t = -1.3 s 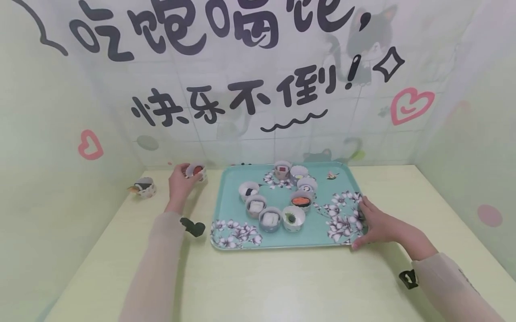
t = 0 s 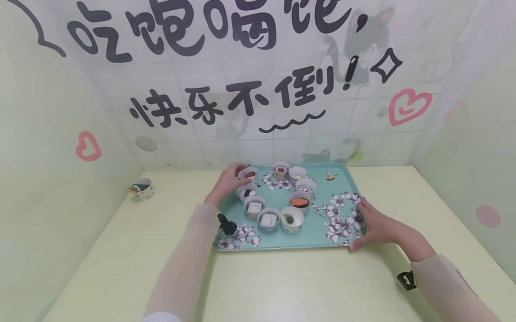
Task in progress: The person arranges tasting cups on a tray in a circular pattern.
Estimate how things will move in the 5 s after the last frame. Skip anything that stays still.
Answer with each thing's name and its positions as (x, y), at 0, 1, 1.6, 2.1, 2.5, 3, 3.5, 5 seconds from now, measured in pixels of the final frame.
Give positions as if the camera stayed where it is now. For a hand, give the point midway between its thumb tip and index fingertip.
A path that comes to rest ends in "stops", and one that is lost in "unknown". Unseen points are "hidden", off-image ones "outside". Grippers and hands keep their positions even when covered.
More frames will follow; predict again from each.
left hand: (242, 172) (240, 177) (231, 174) (222, 175) (206, 174) (172, 169) (128, 169) (133, 186)

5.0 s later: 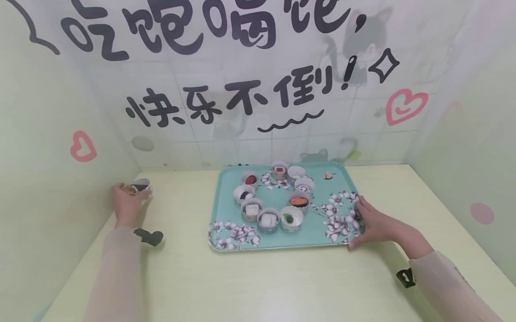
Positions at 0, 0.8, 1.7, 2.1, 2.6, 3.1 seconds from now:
tasting cup with dark seaweed hand roll: (140, 189) (159, 176) (221, 154) (249, 155) (261, 167) (262, 174)
left hand: (130, 186) (150, 174) (214, 151) (242, 152) (256, 163) (257, 171)

